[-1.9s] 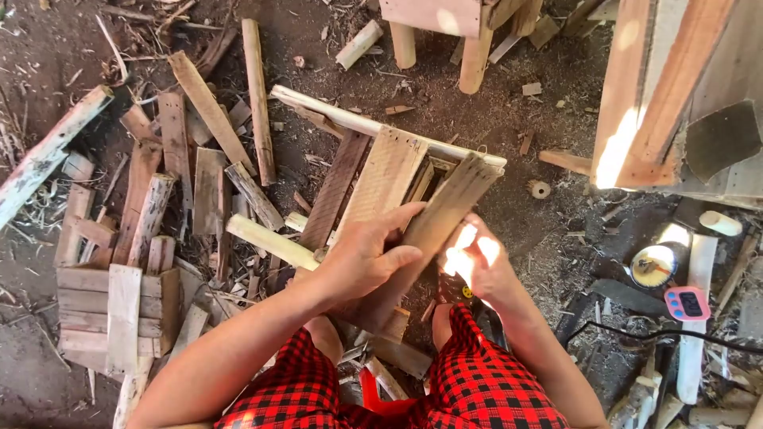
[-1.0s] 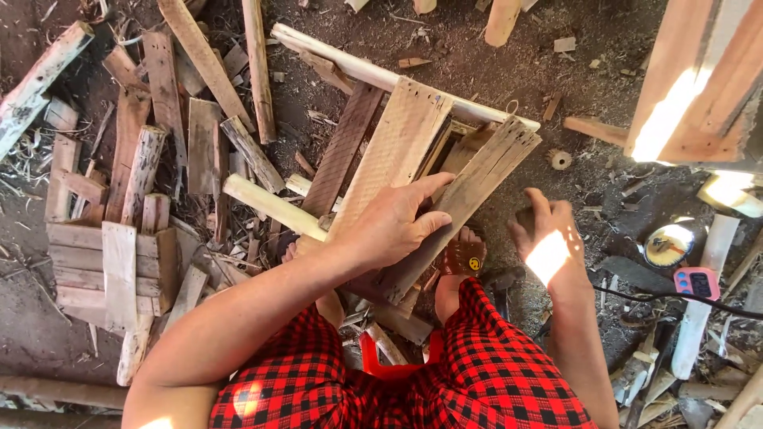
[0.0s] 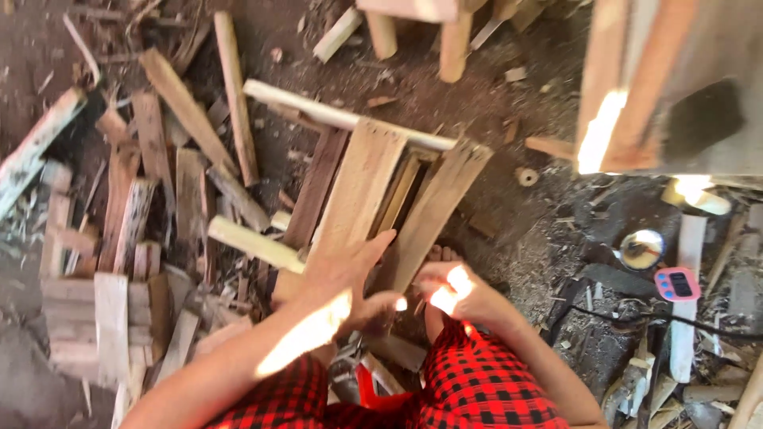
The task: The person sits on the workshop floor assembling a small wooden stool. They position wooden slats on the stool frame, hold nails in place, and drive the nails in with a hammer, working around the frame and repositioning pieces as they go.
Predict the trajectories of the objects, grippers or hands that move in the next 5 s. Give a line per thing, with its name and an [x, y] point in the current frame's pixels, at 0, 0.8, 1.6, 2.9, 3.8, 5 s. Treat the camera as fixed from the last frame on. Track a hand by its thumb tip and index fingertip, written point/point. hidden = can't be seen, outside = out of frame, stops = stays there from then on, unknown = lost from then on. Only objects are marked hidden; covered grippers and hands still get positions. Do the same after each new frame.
weathered wooden slat: [429, 224] [408, 227] [409, 222] [527, 252] [457, 216] [464, 206]
black-handled claw hammer: hidden hidden hidden [491, 325] [502, 287] [474, 300]
left hand: [399, 298]/[389, 235] [385, 296]/[375, 235] [374, 339]/[382, 274] [506, 291]/[509, 252] [464, 209]/[458, 210] [470, 205]/[456, 212]
right hand: [417, 287]/[415, 292] [430, 236]/[417, 232] [411, 271]/[401, 269] [512, 308]/[514, 298] [496, 286]/[501, 272] [464, 299]/[472, 272]

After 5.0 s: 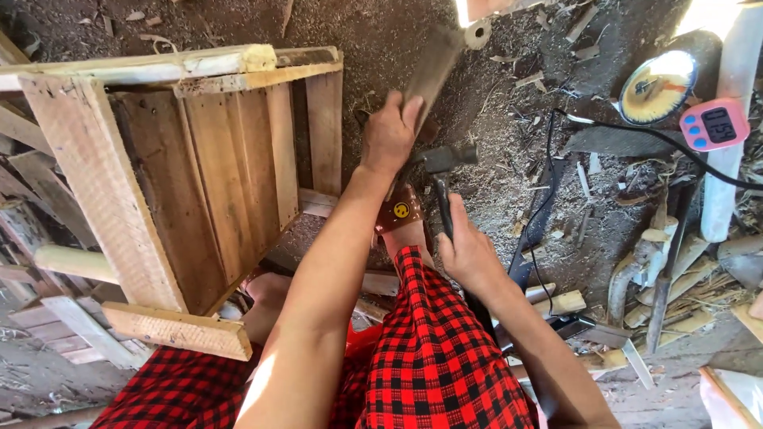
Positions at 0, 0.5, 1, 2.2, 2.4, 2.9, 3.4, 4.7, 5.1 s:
weathered wooden slat: [417, 101] [430, 97] [411, 87] [373, 73] [377, 71] [385, 66] [403, 76] [399, 81] [401, 70]
black-handled claw hammer: [453, 232] [459, 233] [463, 244] [526, 226] [530, 221] [537, 211] [515, 237] [563, 254] [557, 253]
left hand: [422, 100]/[411, 112] [449, 107]/[413, 75] [426, 95]/[413, 85] [393, 71]/[383, 65] [402, 73]/[387, 67] [401, 76]/[396, 61] [423, 80]/[410, 74] [472, 135]/[491, 116] [423, 109]/[380, 59]
right hand: [440, 234]/[449, 193] [447, 241]/[445, 195] [459, 227]/[442, 207] [491, 218]/[500, 215] [496, 206]/[506, 209] [494, 200]/[509, 202] [489, 240]/[502, 230] [552, 245]/[567, 256] [540, 249]/[552, 248]

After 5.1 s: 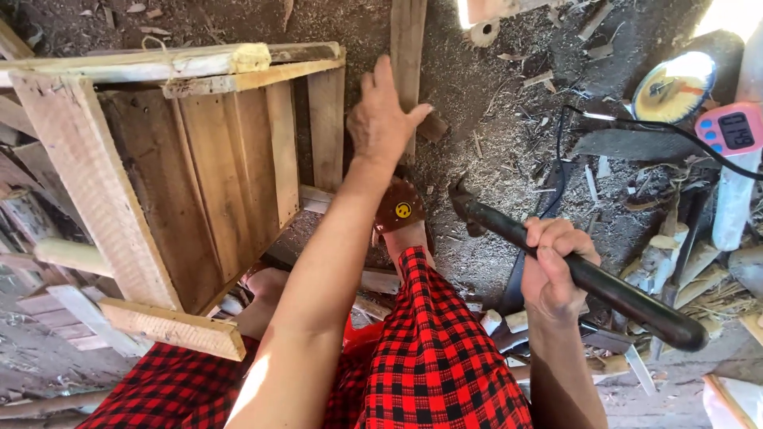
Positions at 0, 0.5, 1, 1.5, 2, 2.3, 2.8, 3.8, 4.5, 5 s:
weathered wooden slat: [405, 66] [416, 94] [400, 86] [386, 99] [391, 102] [407, 111] [404, 129] [389, 150] [385, 151] [417, 143]
black-handled claw hammer: [560, 259] [506, 261] [432, 244] [437, 225] [440, 228] [441, 228] [437, 215] [453, 209] [477, 216] [485, 222]
left hand: [428, 106]/[383, 54] [414, 102]/[438, 81] [404, 94]/[411, 77] [396, 101]/[401, 87] [394, 106]/[404, 71] [404, 101]/[424, 80] [399, 145]/[413, 138] [390, 170]/[381, 135] [376, 172]/[387, 154] [415, 184]/[397, 137]
right hand: [543, 253]/[556, 254] [473, 251]/[479, 256] [438, 208]/[448, 207] [436, 198]/[443, 214] [448, 198]/[438, 194] [446, 194]/[442, 214] [496, 169]/[487, 156] [454, 197]/[455, 173] [457, 212]/[464, 197] [469, 219]/[476, 206]

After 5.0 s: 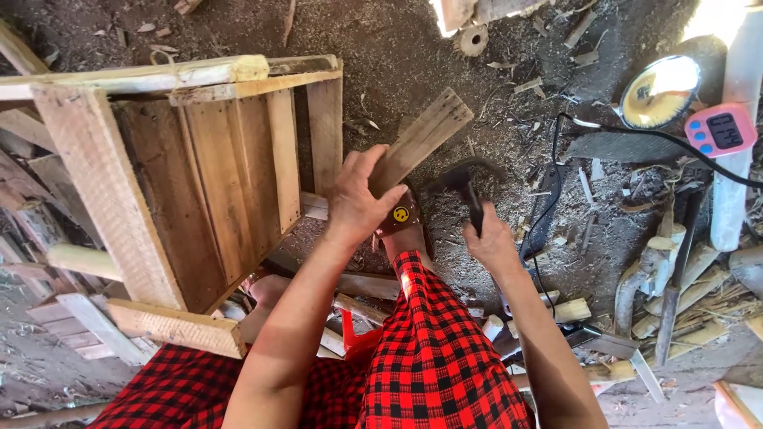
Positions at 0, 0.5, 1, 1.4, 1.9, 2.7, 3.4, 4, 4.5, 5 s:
weathered wooden slat: [405, 153] [447, 287] outside hidden outside outside outside outside outside outside
black-handled claw hammer: [479, 226] [447, 215] [433, 219] hidden hidden hidden hidden [433, 207] stops
left hand: [406, 192]/[386, 148] [392, 272]/[365, 208] outside outside [218, 290]/[164, 230] [218, 271]/[198, 228] [207, 279]/[197, 234] [212, 265]/[208, 235] [203, 271]/[204, 232] [21, 323]/outside
right hand: [464, 224]/[470, 212] [442, 231]/[456, 201] [438, 284]/[438, 266] [478, 267]/[466, 234] [345, 156]/[322, 114] [190, 130]/[147, 80] [233, 93]/[186, 33] [168, 112]/[153, 67] [179, 98]/[161, 67] [122, 108]/[119, 73]

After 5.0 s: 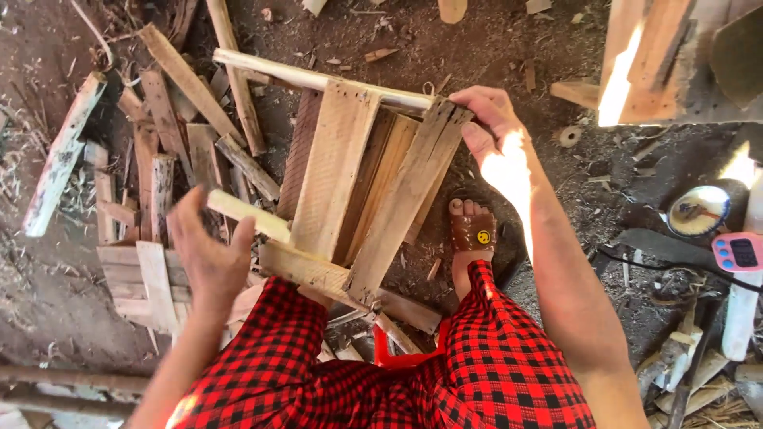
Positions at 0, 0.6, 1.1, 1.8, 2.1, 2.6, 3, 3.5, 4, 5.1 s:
weathered wooden slat: [408, 200] [399, 211] [457, 187] [442, 195] [363, 201] stops
wooden stool frame: [337, 173] [362, 137] [359, 143] [367, 135] [366, 125] stops
small brown wood block: [516, 187] [516, 187] [516, 187] [516, 187] [516, 187] [516, 187] [516, 187] [516, 187] [516, 187] [553, 190]
left hand: [252, 217]/[205, 192] [268, 111]/[238, 66] [486, 226]/[486, 138] [493, 216]/[497, 147] [485, 233]/[502, 170] [447, 300]/[472, 287] [531, 240]/[522, 246] [512, 235]/[519, 222] [513, 270]/[521, 260] [472, 220]/[484, 210]
right hand: [465, 121]/[451, 100] [499, 191]/[502, 168] [480, 205]/[484, 158] [485, 208]/[491, 160] [591, 206]/[602, 182] [577, 213]/[577, 206] [567, 204]/[568, 204] [566, 205]/[559, 204] [511, 272]/[512, 250] [539, 207]/[531, 199]

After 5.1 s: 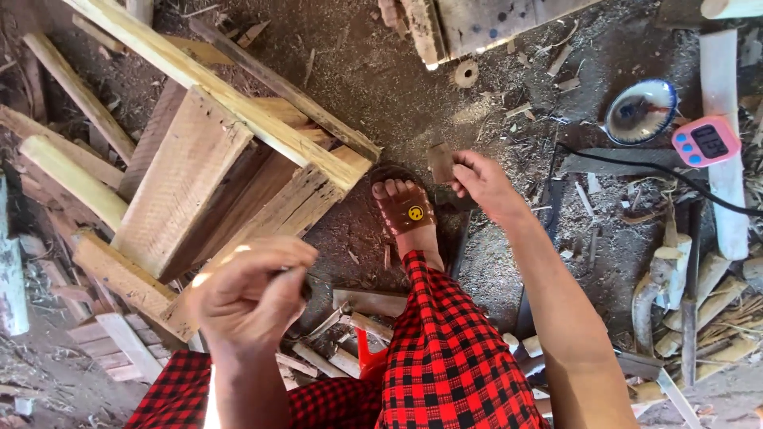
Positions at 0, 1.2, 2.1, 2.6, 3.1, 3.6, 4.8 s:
weathered wooden slat: [265, 232] [265, 232] [277, 250] [286, 247] [277, 255] [296, 241] [301, 232]
black-handled claw hammer: [461, 244] [490, 264] [456, 275] [461, 264] [461, 254] [440, 277] [448, 260]
small brown wood block: [441, 163] [458, 180] hidden hidden hidden hidden hidden
left hand: [303, 274]/[301, 265] [330, 213]/[333, 218] [348, 208]/[345, 216] [355, 213]/[351, 212] [340, 239]/[329, 210] [358, 205]/[306, 156] [312, 192]/[319, 169]
right hand: [458, 171]/[449, 164] [471, 256]/[477, 227] [409, 285]/[418, 232] [426, 279]/[434, 221] [443, 270]/[434, 209] [411, 286]/[401, 222] [418, 277]/[414, 226]

